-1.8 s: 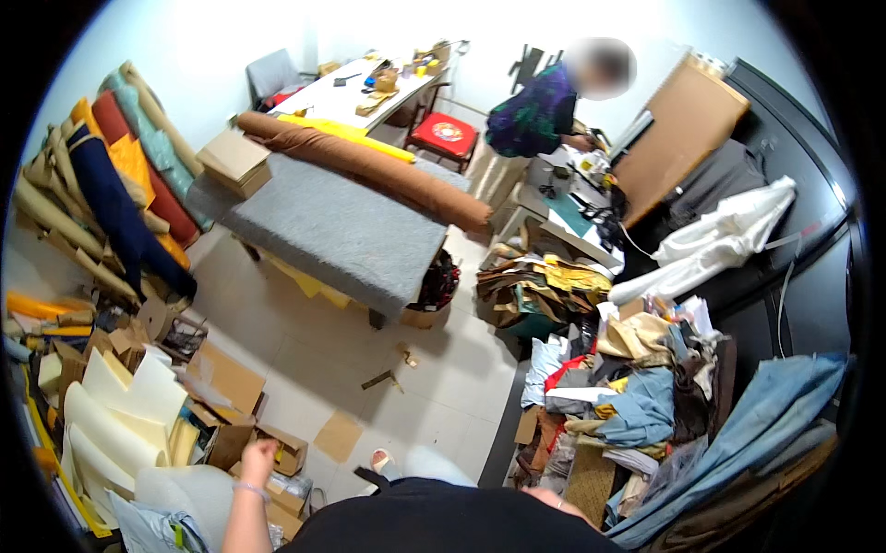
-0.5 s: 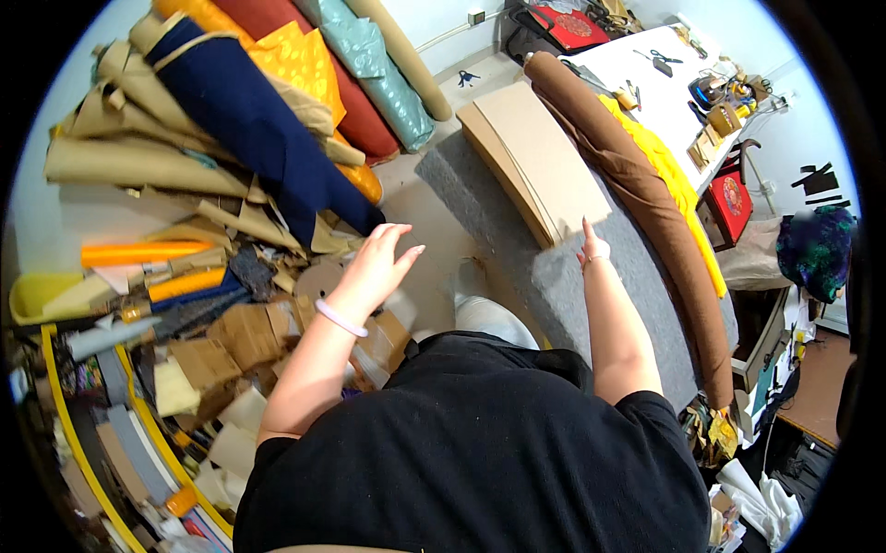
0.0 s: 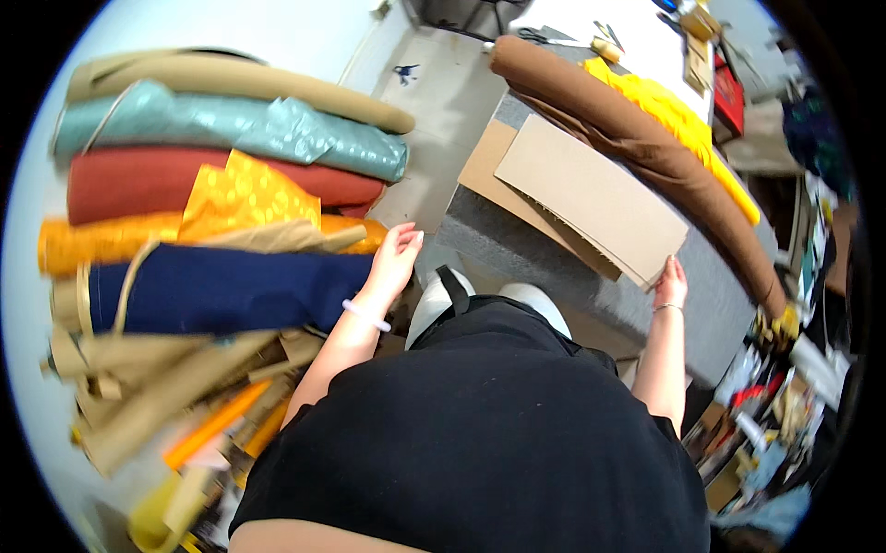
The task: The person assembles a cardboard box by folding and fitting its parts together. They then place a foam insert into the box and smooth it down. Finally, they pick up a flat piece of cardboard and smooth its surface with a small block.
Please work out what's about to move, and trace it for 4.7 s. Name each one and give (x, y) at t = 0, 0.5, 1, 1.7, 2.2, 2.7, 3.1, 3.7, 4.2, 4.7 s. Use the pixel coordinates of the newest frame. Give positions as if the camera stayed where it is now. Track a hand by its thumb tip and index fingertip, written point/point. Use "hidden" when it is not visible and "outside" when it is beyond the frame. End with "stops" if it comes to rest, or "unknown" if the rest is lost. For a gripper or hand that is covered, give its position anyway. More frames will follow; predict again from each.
thick stack of grey cardboard sheets: (592, 198) (549, 211) (660, 286) (596, 191) (614, 214) (651, 295) (715, 332) (705, 325) (695, 341) (689, 342)
thin stack of grey cardboard sheets: hidden hidden (527, 199) (514, 175) (502, 153) (502, 153) (575, 229) (553, 210) (553, 221) (554, 225)
left hand: (420, 236)/(413, 225) (466, 191)/(466, 190) (453, 169)/(458, 170) (470, 175)/(466, 154) (515, 208)/(508, 166) (612, 232)/(612, 210) (530, 245)/(568, 231) (521, 224)/(545, 190) (545, 210)/(563, 180) (546, 206)/(561, 176)
right hand: (667, 259)/(664, 258) (633, 292)/(634, 293) (684, 382)/(684, 375) (621, 257)/(635, 261) (635, 302)/(633, 307) (688, 389)/(673, 379) (680, 415)/(670, 402) (686, 414)/(676, 399) (675, 435)/(666, 418) (668, 438)/(658, 420)

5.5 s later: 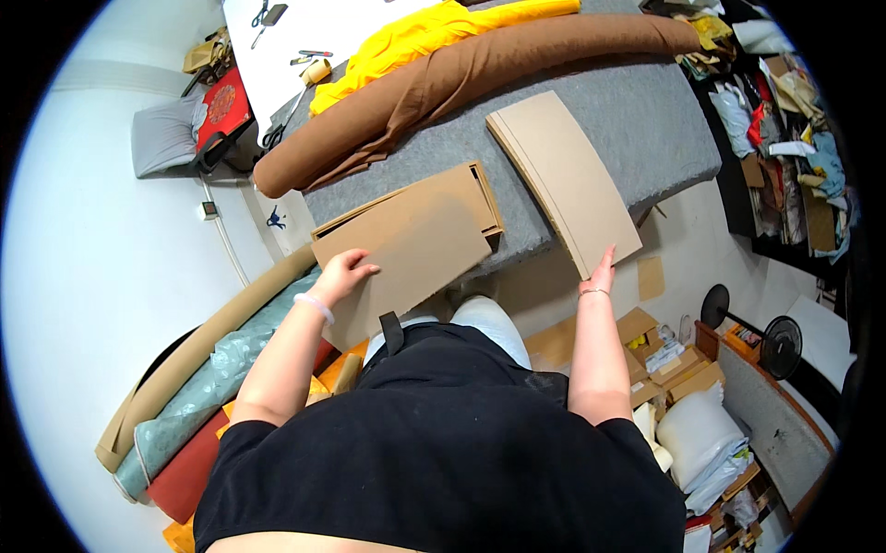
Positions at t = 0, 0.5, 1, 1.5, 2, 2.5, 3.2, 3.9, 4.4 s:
thick stack of grey cardboard sheets: (565, 180) (544, 181) (526, 186) stops
thin stack of grey cardboard sheets: (404, 270) (425, 178) (482, 174) (471, 166) (573, 174) (548, 178) stops
brown cardboard panel: (395, 214) (395, 214) (395, 214) (395, 214) (406, 225) (411, 230) (340, 318) (237, 328) (244, 334)
left hand: (377, 269)/(373, 259) (391, 183)/(395, 179) (429, 169)/(445, 167) (425, 169)/(453, 165) (351, 258)/(334, 256) (344, 269)/(338, 271) (267, 376)/(271, 364) (229, 408)/(230, 400) (231, 415)/(232, 407)
right hand: (613, 244)/(605, 254) (582, 244)/(595, 252) (522, 199)/(519, 199) (518, 187)/(512, 183) (601, 196)/(603, 188) (479, 212)/(484, 190) (433, 256)/(433, 242) (443, 251)/(440, 247) (447, 251)/(444, 242)

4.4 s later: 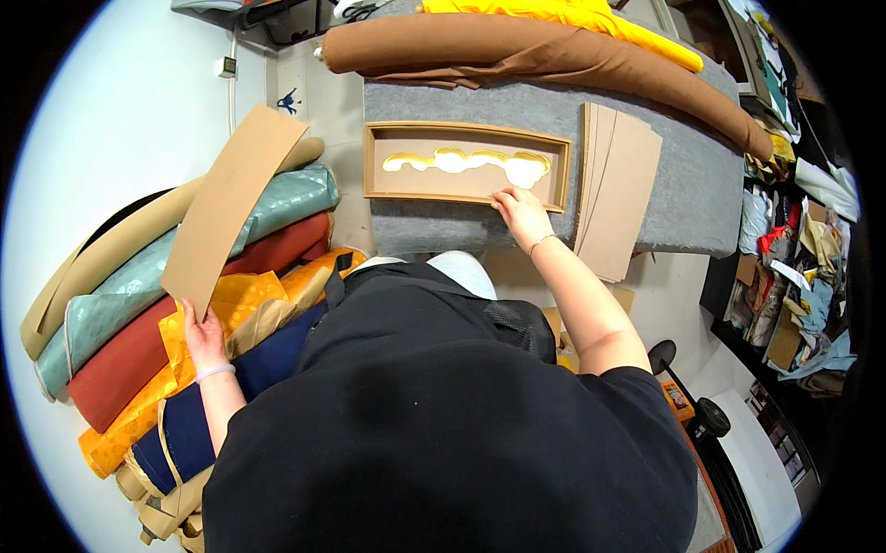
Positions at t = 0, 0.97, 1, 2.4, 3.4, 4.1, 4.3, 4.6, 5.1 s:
brown cardboard panel: (228, 207) (242, 224) (243, 226) (238, 177) (427, 175) (469, 162) (471, 161) (471, 164) (357, 155)
left hand: (183, 302)/(186, 292) (198, 317)/(199, 309) (199, 320)/(200, 311) (182, 246)/(186, 239) (317, 179)/(325, 166) (370, 172)/(358, 157) (376, 169)/(365, 155) (370, 181)/(357, 166) (249, 200)/(257, 194)
right hand: (497, 205)/(496, 195) (397, 204)/(398, 191) (394, 203)/(395, 191) (404, 216)/(402, 182) (537, 189)/(540, 182) (563, 181)/(569, 171) (562, 184)/(569, 172) (557, 185)/(565, 173) (523, 169)/(523, 162)

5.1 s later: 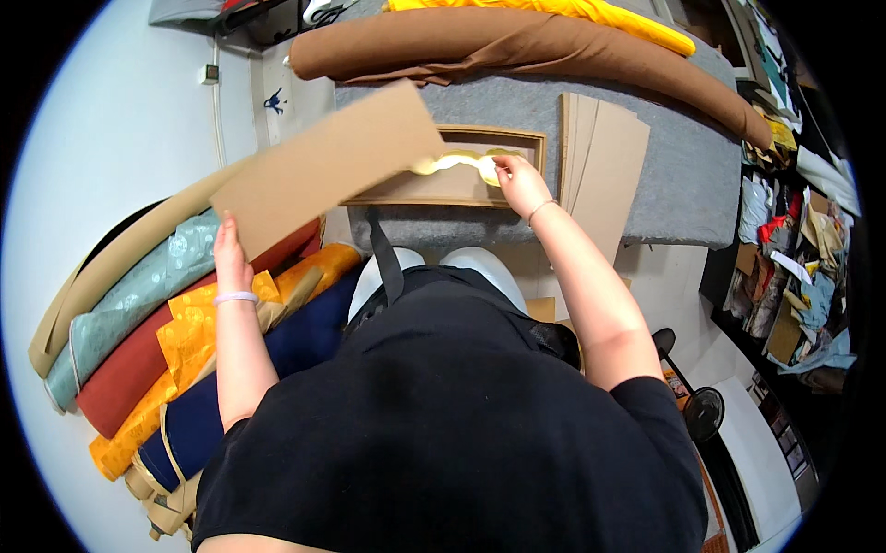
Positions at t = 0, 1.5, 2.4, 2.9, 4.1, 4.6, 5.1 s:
brown cardboard panel: (330, 163) (229, 212) (234, 225) (228, 199) (446, 69) stops
cardboard liner frame: (464, 135) (464, 135) (464, 135) (464, 135) (442, 141) stops
open brown cardboard box: (450, 187) (408, 188) (361, 190) (354, 195) (427, 174) (433, 182) (435, 185)
left hand: (228, 215)/(237, 208) (204, 283)/(215, 275) (211, 286)/(224, 280) (201, 257)/(213, 248) (345, 157)/(324, 163) (349, 173)/(338, 180) (356, 168)/(340, 177)
right hand: (497, 167)/(498, 160) (550, 171)/(555, 176) (363, 167)/(370, 169) (367, 163)/(378, 166) (543, 159)/(561, 166) (548, 177)/(550, 177) (548, 177)/(549, 180)

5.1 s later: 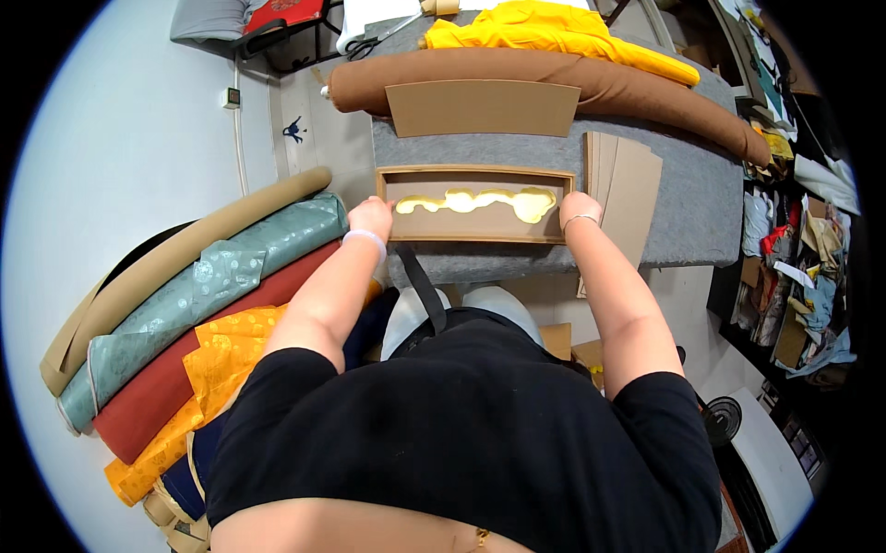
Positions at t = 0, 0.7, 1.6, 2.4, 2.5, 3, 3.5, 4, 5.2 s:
cardboard liner frame: (476, 174) (478, 172) (477, 173) (479, 169) (480, 168) (477, 173) (479, 175) (479, 176) (478, 123)
left hand: (392, 202)/(375, 209) (391, 204)/(381, 212) (391, 205)/(381, 215) (391, 221)/(380, 225) (392, 219)/(381, 224) (392, 185)/(375, 176) (378, 172)/(378, 170) (387, 213)/(378, 210) (385, 162)/(375, 158)
right hand: (573, 211)/(573, 213) (574, 210)/(575, 208) (570, 208)/(583, 207) (567, 222)/(578, 224) (568, 221)/(578, 223) (568, 197)/(586, 189) (574, 180)/(581, 178) (575, 215)/(579, 214) (571, 154)/(589, 155)

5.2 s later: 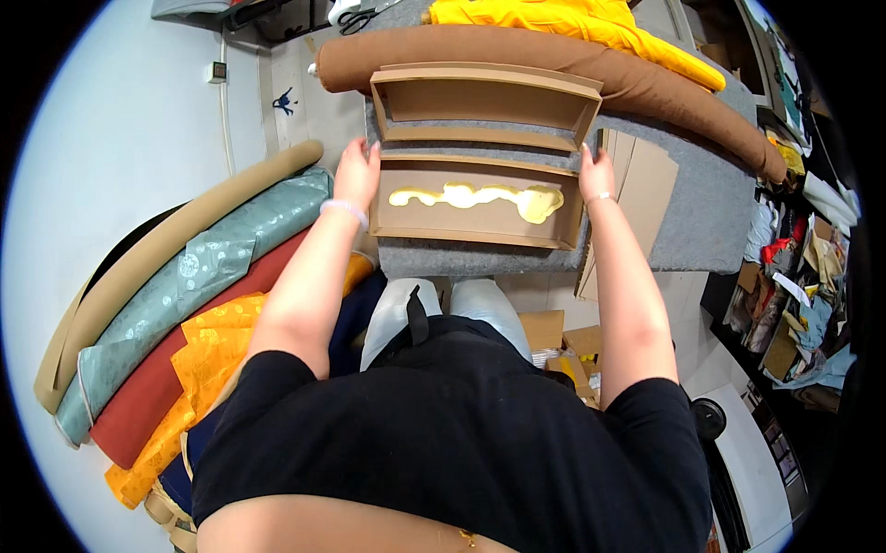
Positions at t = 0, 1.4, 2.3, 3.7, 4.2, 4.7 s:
cardboard tray with yellow cutout insert: (475, 202) (479, 211) (480, 204) (480, 209) (345, 175) (342, 146)
open brown cardboard box: (473, 232) hidden hidden hidden (482, 198) (640, 305)
left hand: (377, 148)/(366, 142) (357, 204)/(350, 190) (368, 202)/(366, 185) (357, 206)/(355, 187) (241, 271)/(242, 262) (250, 240)/(253, 233)
right hand: (583, 146)/(601, 147) (605, 224)/(614, 238) (590, 213)/(597, 223) (599, 219)/(607, 232) (561, 207)/(572, 209) (705, 382)/(707, 377)

